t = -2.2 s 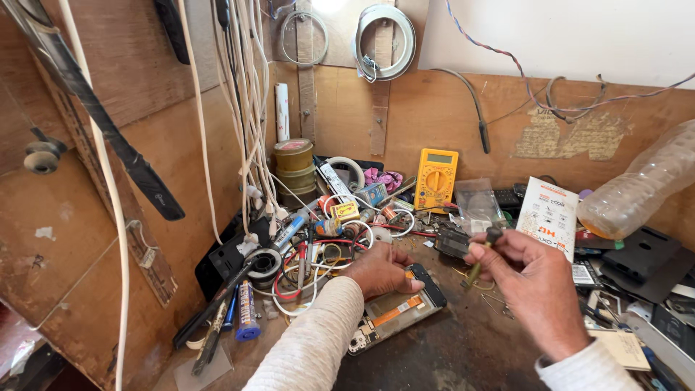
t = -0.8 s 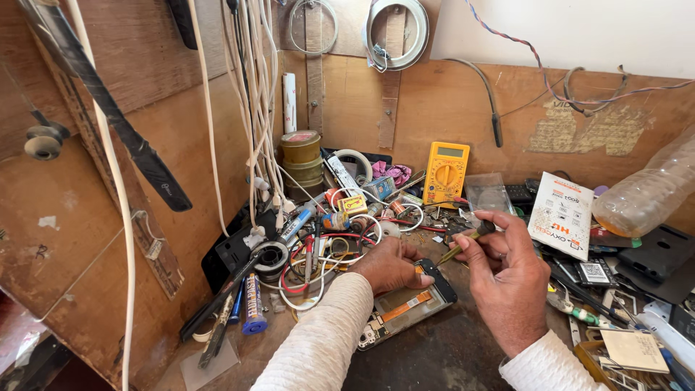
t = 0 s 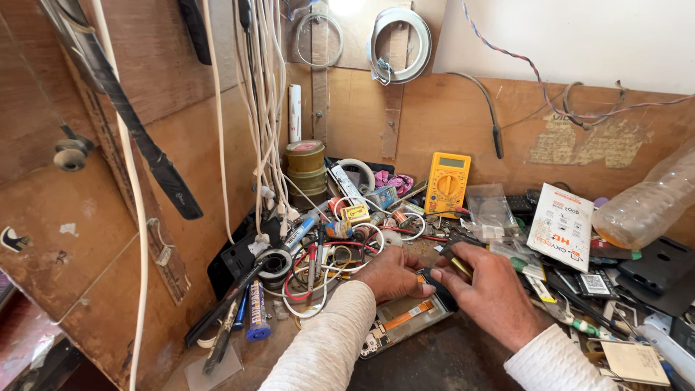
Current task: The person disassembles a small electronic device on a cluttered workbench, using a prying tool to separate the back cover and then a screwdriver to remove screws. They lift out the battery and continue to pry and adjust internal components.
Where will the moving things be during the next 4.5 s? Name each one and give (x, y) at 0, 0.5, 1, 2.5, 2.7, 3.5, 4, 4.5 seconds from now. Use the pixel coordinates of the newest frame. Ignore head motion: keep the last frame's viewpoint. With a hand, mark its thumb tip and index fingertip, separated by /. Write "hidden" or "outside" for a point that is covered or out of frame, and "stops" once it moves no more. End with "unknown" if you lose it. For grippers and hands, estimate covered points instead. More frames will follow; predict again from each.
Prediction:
small yellow screwdriver with black cap: (457, 264) (449, 268) (497, 303) (507, 271) (504, 262) (438, 290) (438, 294) (447, 293)
left hand: (431, 293)/(436, 274) (431, 295)/(441, 275) (427, 292)/(424, 275) (424, 285)/(417, 266) (420, 282)/(421, 271) (415, 283)/(421, 270) (415, 285)/(426, 260) (414, 284)/(426, 260)
right hand: (437, 271)/(448, 262) (440, 275)/(450, 272) (478, 310)/(494, 308) (534, 281)/(514, 270) (521, 277)/(494, 261) (432, 288)/(433, 273) (433, 292)/(432, 277) (443, 287)/(442, 272)

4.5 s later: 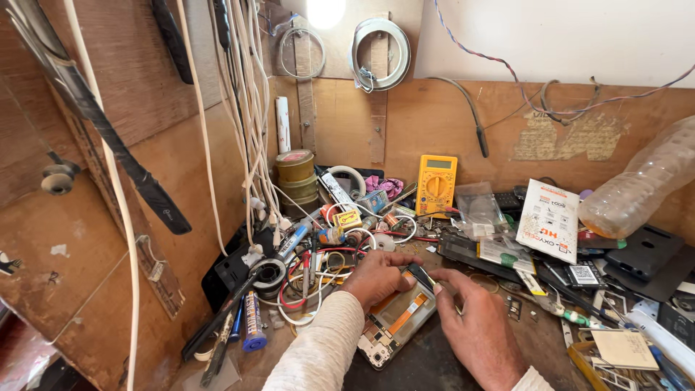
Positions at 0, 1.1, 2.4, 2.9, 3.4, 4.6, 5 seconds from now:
small yellow screwdriver with black cap: (443, 293) (474, 314) (431, 292) (428, 292) (437, 282) (431, 290) (442, 279)
right hand: (439, 288)/(437, 272) (461, 309)/(465, 296) (427, 289)/(427, 277) (423, 287)/(427, 278) (435, 275)/(440, 269) (422, 284)/(423, 278) (435, 274)/(439, 269)

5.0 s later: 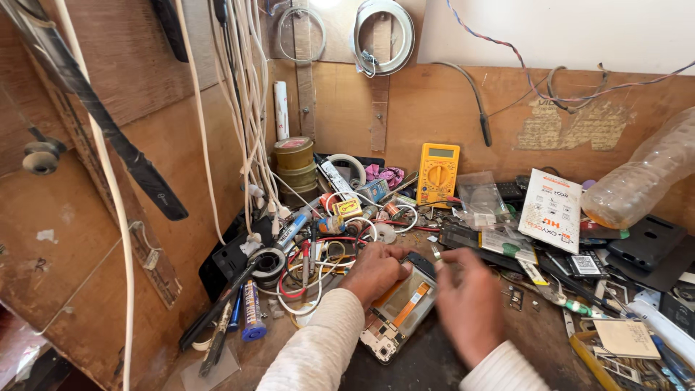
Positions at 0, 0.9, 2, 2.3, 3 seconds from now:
small yellow screwdriver with black cap: (442, 269) (486, 269) (466, 286) (515, 281) (504, 327)
right hand: (435, 264)/(439, 259) (481, 264)/(480, 264) (453, 281)/(452, 269) (503, 280)/(512, 276) (502, 332)/(506, 313)

